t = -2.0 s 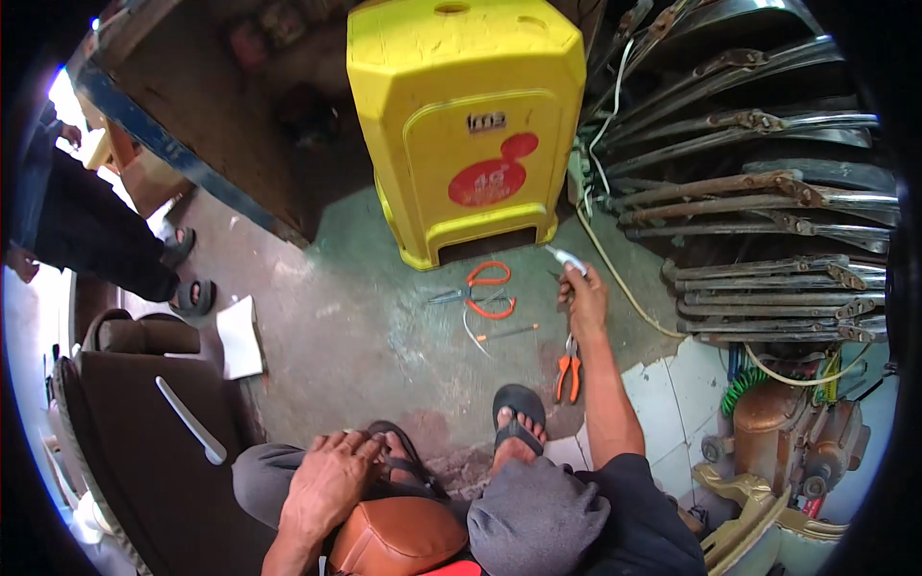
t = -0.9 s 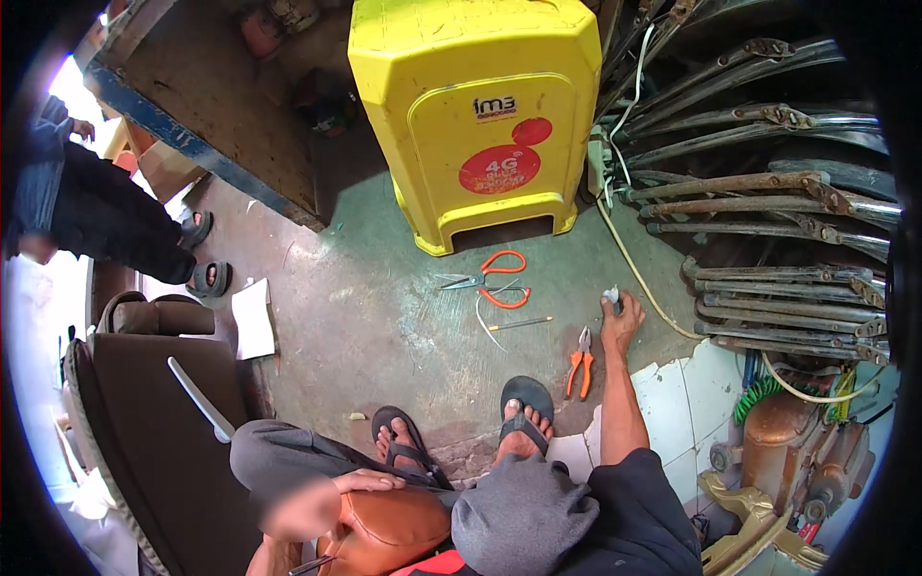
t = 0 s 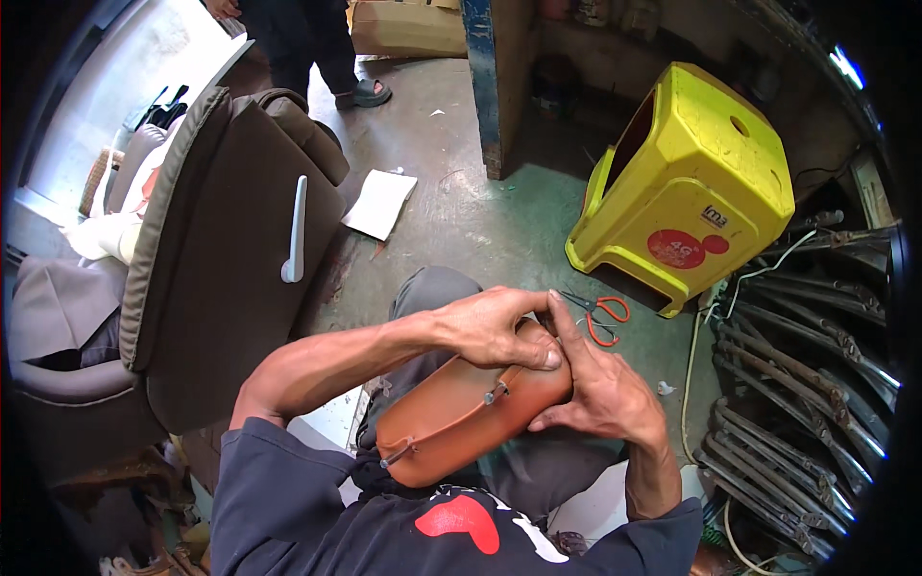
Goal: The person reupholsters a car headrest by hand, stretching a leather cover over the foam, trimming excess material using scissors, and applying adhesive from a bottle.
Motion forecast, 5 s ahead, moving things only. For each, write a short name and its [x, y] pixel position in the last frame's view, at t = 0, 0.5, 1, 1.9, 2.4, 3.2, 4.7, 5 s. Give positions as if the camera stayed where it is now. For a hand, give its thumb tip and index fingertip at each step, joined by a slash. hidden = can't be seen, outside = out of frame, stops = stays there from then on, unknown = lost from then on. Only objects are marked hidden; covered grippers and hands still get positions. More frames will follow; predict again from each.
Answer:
brown leather car headrest: [473, 409] [470, 421] [466, 444] [460, 453] [460, 456] [467, 450] [458, 461] [465, 461]
left hand: [558, 368]/[553, 335] [565, 330]/[575, 330] [431, 461]/[454, 420] [413, 438]/[427, 445] [440, 443]/[455, 417] [420, 471]/[429, 465] [436, 478]/[444, 457] [445, 449]/[452, 444]
right hand: [538, 434]/[559, 297] [511, 487]/[560, 451] [495, 483]/[499, 442] [486, 492]/[494, 451] [494, 449]/[501, 434] [483, 492]/[484, 472] [481, 471]/[480, 463] [487, 457]/[488, 453]

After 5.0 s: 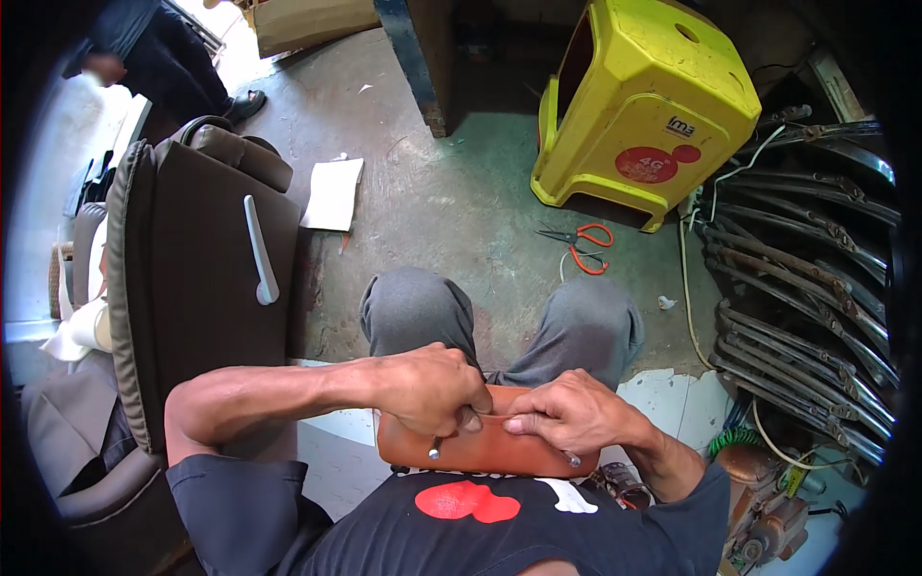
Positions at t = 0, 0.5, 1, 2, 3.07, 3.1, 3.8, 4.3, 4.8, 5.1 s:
brown leather car headrest: [490, 435] [486, 432] [487, 433] [541, 363] [510, 308] [513, 307] [506, 309] [511, 308] [505, 299] [517, 301]
left hand: [467, 429]/[472, 421] [467, 409]/[460, 403] [471, 413]/[466, 375] [462, 357]/[423, 294] [497, 311]/[476, 237] [497, 311]/[476, 237] [492, 323]/[492, 271] [495, 322]/[496, 263] [469, 311]/[472, 251] [491, 318]/[518, 279]
right hand: [510, 425]/[510, 419] [506, 412]/[515, 413] [502, 418]/[523, 393] [587, 374]/[586, 330] [542, 340]/[553, 299] [541, 336]/[548, 294] [522, 316]/[515, 267] [526, 311]/[520, 255] [666, 285]/[690, 280] [646, 301]/[670, 293]

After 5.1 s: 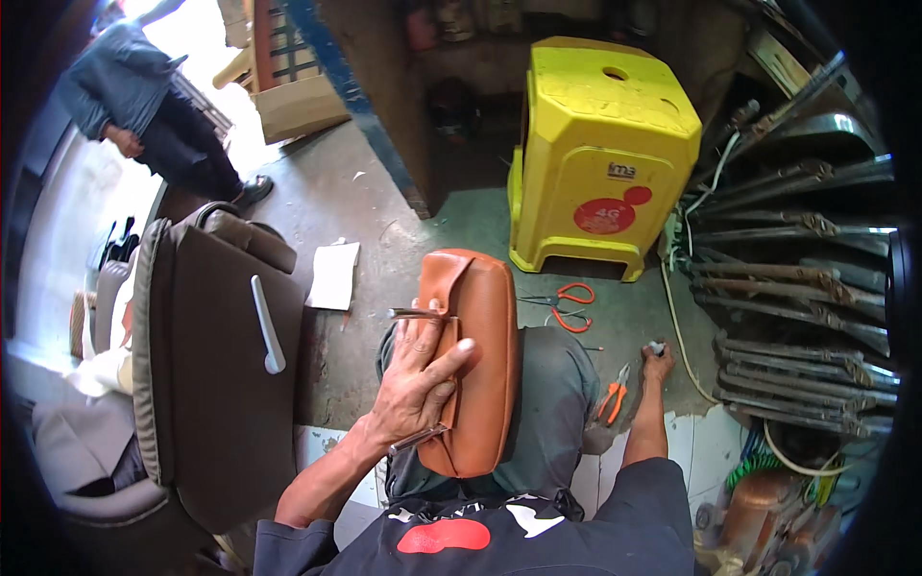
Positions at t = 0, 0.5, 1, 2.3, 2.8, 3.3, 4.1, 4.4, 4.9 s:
small white glue bottle: [655, 348] [637, 297] [531, 346] [498, 340] [502, 368] [499, 414] [661, 347] [652, 384] [633, 393]
left hand: [448, 380]/[464, 343] [454, 377]/[456, 349] [459, 380]/[451, 346] [465, 380]/[461, 347] [458, 375]/[458, 346] [455, 372]/[453, 345] [441, 371]/[436, 324] [438, 369]/[433, 323] [425, 367]/[422, 319]
right hand: [636, 347]/[659, 334] [631, 289]/[633, 288] [534, 363]/[559, 327] [506, 356]/[514, 326] [509, 377]/[515, 347] [504, 427]/[505, 401] [653, 346]/[660, 340] [645, 382]/[655, 377] [601, 386]/[622, 346]

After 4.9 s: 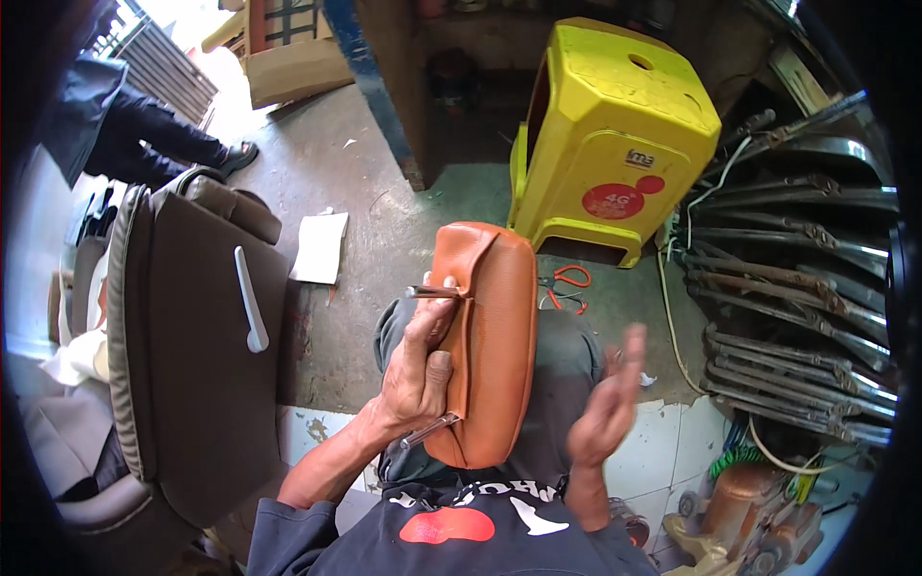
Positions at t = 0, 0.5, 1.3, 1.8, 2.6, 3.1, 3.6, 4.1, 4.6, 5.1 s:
left hand: [442, 347]/[443, 296] [445, 357]/[445, 301] [461, 369]/[460, 313] [444, 369]/[434, 353] [463, 320]/[444, 290] [455, 311]/[449, 291] [463, 312]/[448, 292] [461, 315]/[448, 294] [447, 320]/[433, 289] [440, 376]/[428, 341]
right hand: [615, 377]/[636, 339] [502, 389]/[521, 329] [494, 377]/[500, 317] [493, 374]/[498, 315] [487, 378]/[494, 317] [495, 376]/[496, 320] [495, 333]/[567, 246] [478, 297]/[452, 258] [600, 350]/[605, 349] [551, 302]/[557, 276]

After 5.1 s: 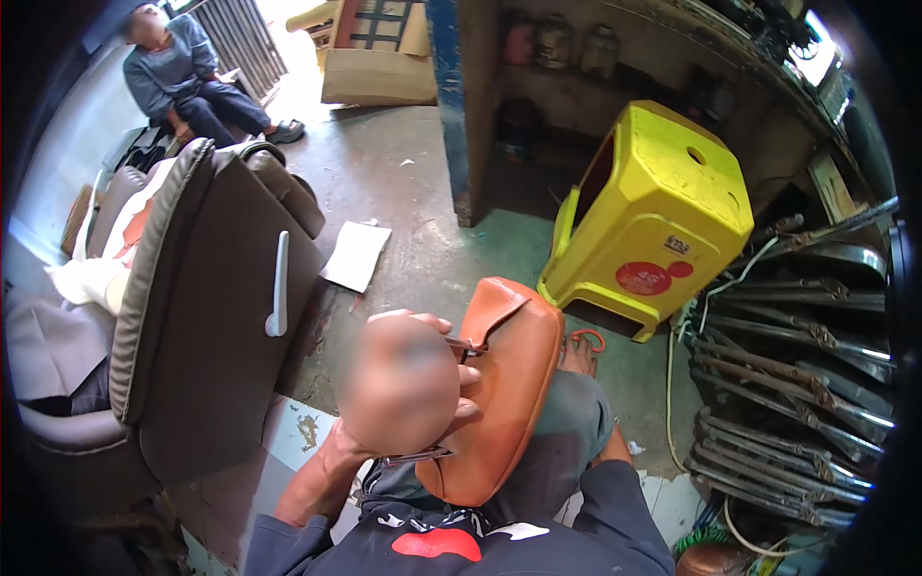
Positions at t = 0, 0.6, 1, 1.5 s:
orange-handled scissors: [583, 343] [603, 344] [514, 410] [524, 397]
left hand: [464, 403]/[462, 369] [490, 362]/[476, 346] [489, 367]/[476, 358] [490, 374]/[483, 356]
right hand: [559, 355]/[570, 332] [641, 362]/[640, 337] [583, 460]/[592, 428] [577, 447]/[608, 421]

